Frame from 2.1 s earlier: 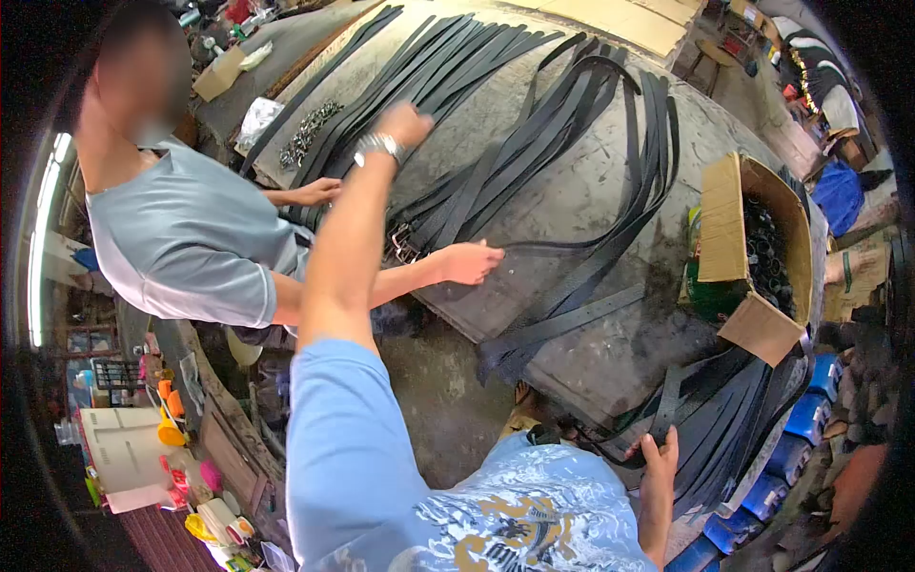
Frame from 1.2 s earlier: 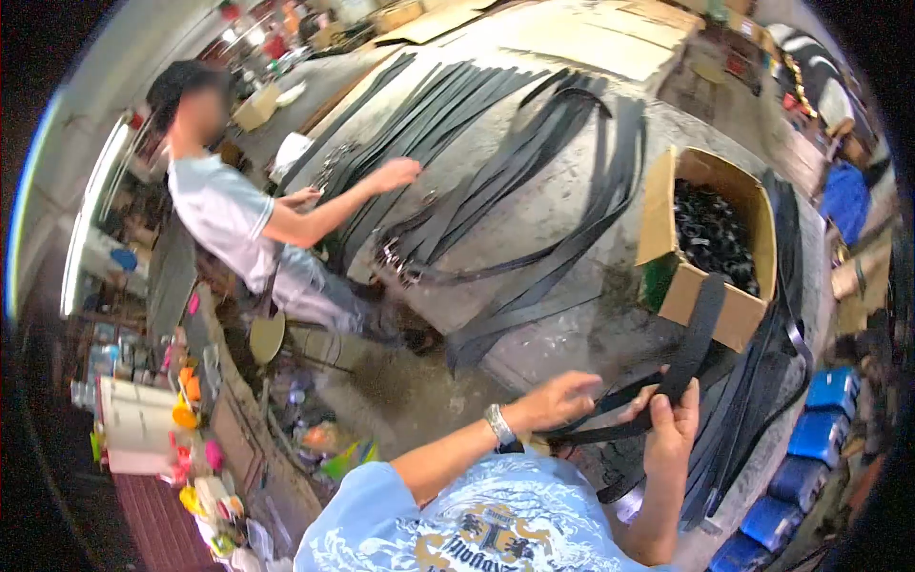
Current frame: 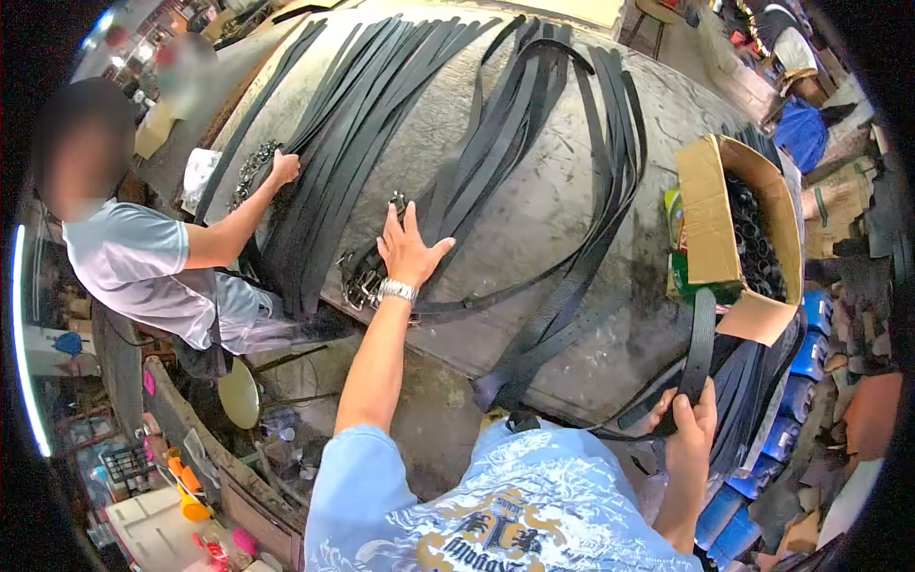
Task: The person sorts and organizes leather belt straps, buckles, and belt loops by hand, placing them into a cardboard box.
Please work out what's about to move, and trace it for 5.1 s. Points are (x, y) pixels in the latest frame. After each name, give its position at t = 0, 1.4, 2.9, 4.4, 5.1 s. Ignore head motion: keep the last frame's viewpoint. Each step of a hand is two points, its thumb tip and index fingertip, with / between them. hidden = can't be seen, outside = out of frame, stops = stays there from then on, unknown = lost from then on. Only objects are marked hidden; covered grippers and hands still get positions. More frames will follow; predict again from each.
black leather belt strap: (629, 435) (666, 465) (686, 478) (700, 482) (703, 382)
bunch of black leather straps: (593, 250) (599, 251) (547, 234) stops
black belt with buckle: (529, 283) (548, 271) (537, 306) (522, 209) (650, 357)
left hand: (451, 241)/(411, 205) (616, 273)/(615, 236) (493, 275)/(473, 249) (525, 215)/(480, 192) (605, 462)/(609, 460)
right hand: (680, 394)/(686, 372) (690, 444)/(691, 427) (714, 452)/(712, 434) (713, 469)/(716, 448) (811, 295)/(797, 262)

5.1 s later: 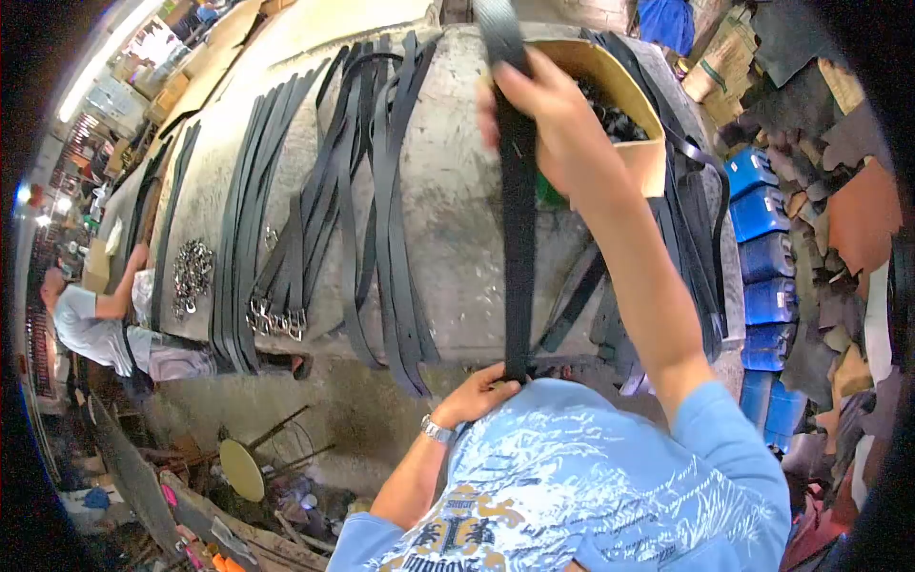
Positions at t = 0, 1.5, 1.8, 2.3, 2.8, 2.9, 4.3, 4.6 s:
black leather belt strap: (519, 243) (479, 287) (513, 247) (734, 268) (671, 217) (656, 212) (669, 219) (669, 219)
left hand: (516, 384)/(525, 381) (492, 340)/(496, 342) (505, 375)/(508, 377) (485, 408)/(490, 400) (639, 302)/(635, 294) (627, 298)/(621, 291) (683, 335)/(667, 319) (704, 336)/(713, 322)
right hand: (499, 73)/(486, 67) (467, 265)/(472, 260) (505, 176)/(492, 164) (849, 180)/(842, 153) (762, 152)/(763, 141) (716, 278)/(722, 261) (702, 349)/(701, 344) (677, 360)/(678, 356)

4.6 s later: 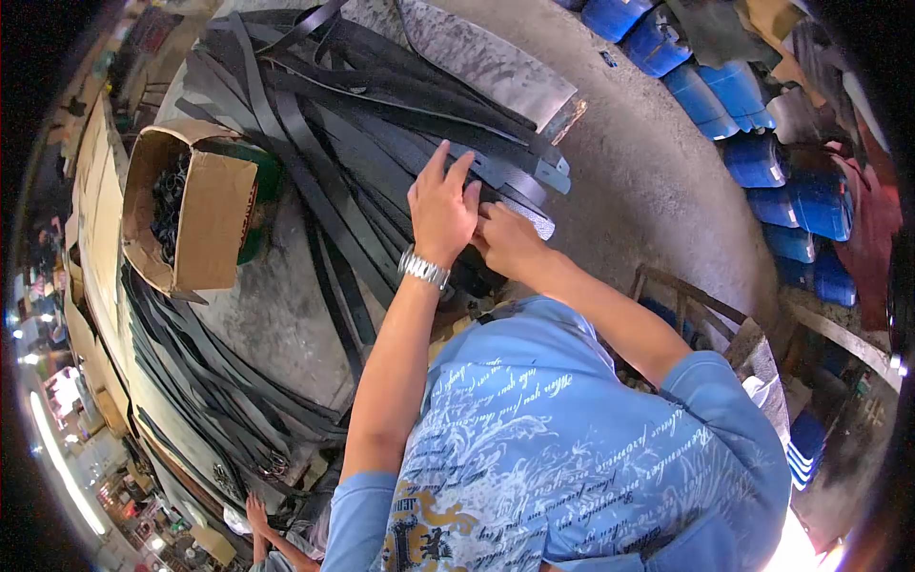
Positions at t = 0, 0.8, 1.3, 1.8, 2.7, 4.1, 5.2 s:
black leather belt strap: (386, 140) (430, 137) (487, 178) (457, 183) (190, 439) (204, 383) (178, 388)
left hand: (471, 186)/(464, 159) (458, 210)/(455, 188) (515, 202)/(521, 197) (476, 191)/(484, 170) (354, 498)/(356, 484) (281, 415)/(287, 410) (230, 401)/(230, 389)
right hand: (479, 234)/(478, 226) (550, 191)/(547, 188) (616, 312)/(617, 304) (627, 343)/(629, 334) (71, 412)/(65, 394) (326, 355)/(300, 334) (202, 375)/(194, 370)

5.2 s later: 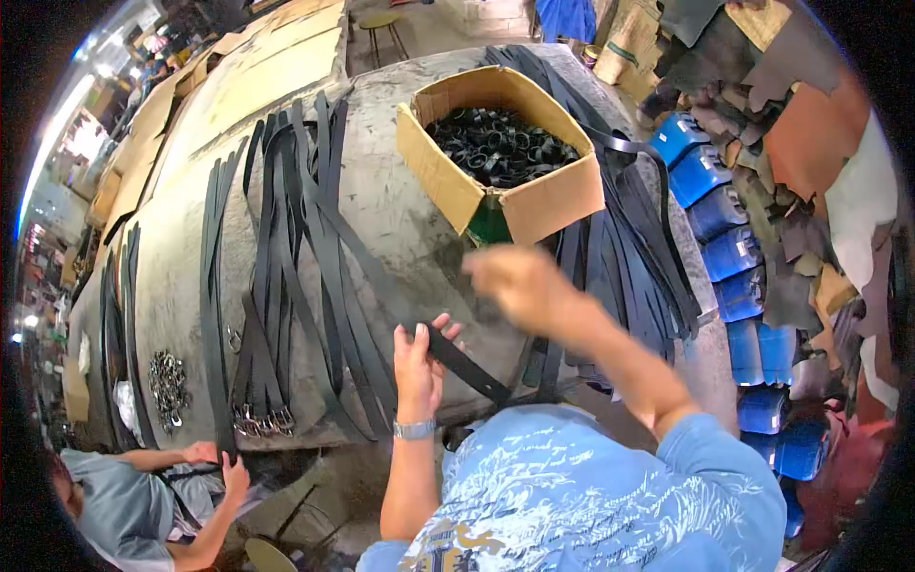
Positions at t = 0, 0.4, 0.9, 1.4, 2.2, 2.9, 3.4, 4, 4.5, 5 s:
black leather belt strap: (365, 257) (396, 278) (427, 307) (456, 335) (488, 375) (476, 362) (475, 362) (423, 325) (421, 314) (451, 370)
small black belt loop: hidden hidden hidden hidden (559, 432) (554, 431) (558, 440) hidden hidden (421, 307)
left hand: (426, 328)/(423, 319) (459, 340)/(458, 334) unknown
right hand: (487, 282)/(474, 269) (493, 163)/(489, 157) unknown

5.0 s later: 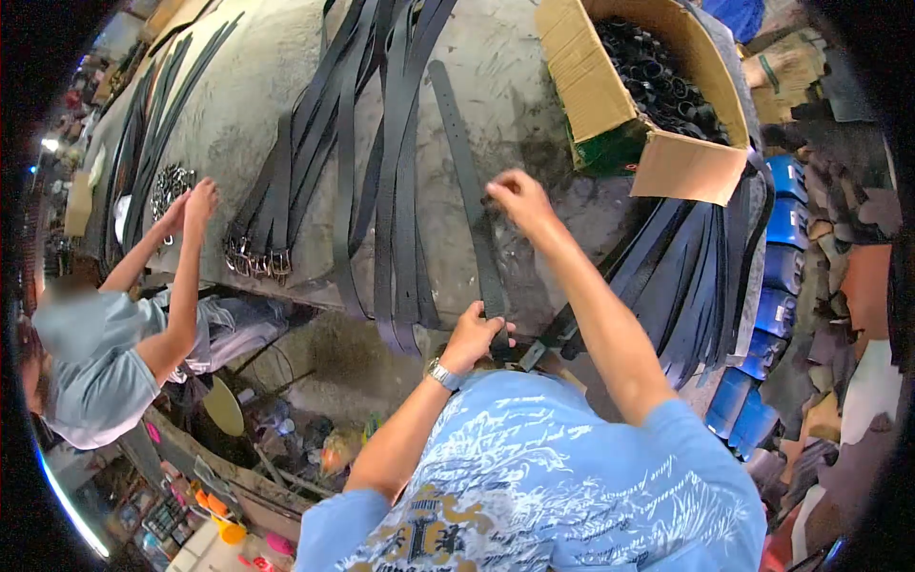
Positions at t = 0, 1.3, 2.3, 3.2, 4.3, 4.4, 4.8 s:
black leather belt strap: (489, 279) (486, 268) (487, 269) (528, 247) (739, 191) (749, 188) (720, 192)
small black belt loop: (489, 197) (487, 184) (493, 178) hidden hidden hidden hidden
left hand: (501, 316)/(498, 310) (501, 316)/(499, 310) (501, 317)/(498, 313) (520, 313)/(521, 299) unknown
right hand: (493, 190)/(497, 188) (495, 212)/(488, 194) (496, 181)/(495, 170) (559, 214)/(554, 191) unknown

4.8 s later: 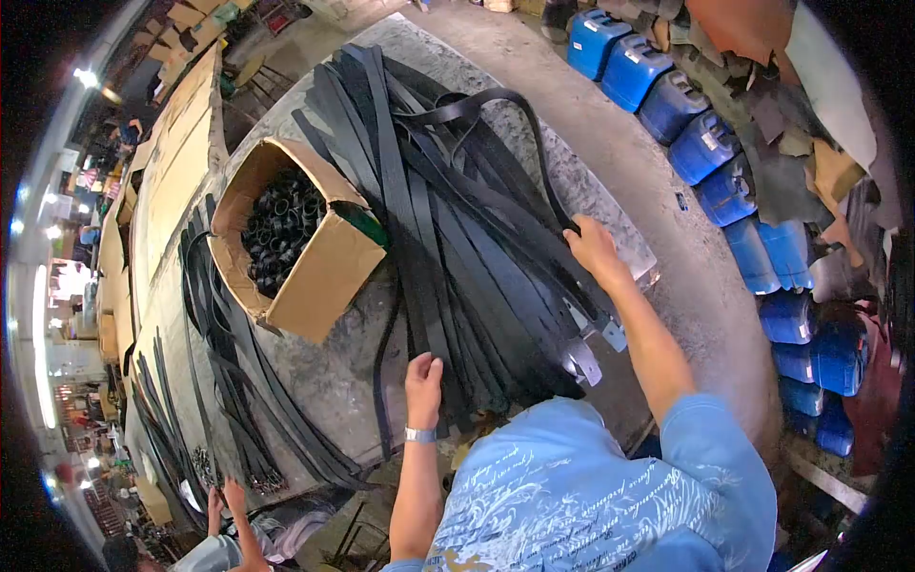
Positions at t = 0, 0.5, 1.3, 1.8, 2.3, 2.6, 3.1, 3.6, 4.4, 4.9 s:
black leather belt strap: (518, 100) (477, 201) (428, 286) (496, 256) (402, 253) (406, 265) (412, 264) (412, 264) (412, 264) hidden
black leather belt strap: hidden hidden hidden hidden hidden hidden (470, 250) (479, 277) (476, 270) (444, 299)
left hand: (435, 360)/(432, 355) (449, 360)/(440, 341) (454, 475)/(444, 472) (476, 536)/(472, 534) (430, 391)/(415, 375) (438, 391)/(427, 379) (482, 364)/(472, 348) (513, 326)/(510, 317) (504, 332)/(508, 324) (444, 443)/(437, 435)
right hand: (564, 233)/(575, 223) (464, 332)/(457, 345) (426, 273)/(421, 268) (463, 119)/(451, 120) (360, 100)/(368, 67) (538, 294)/(539, 282) (556, 275)/(559, 245) (539, 339)/(529, 327) (529, 362)/(533, 341) (429, 273)/(422, 276)

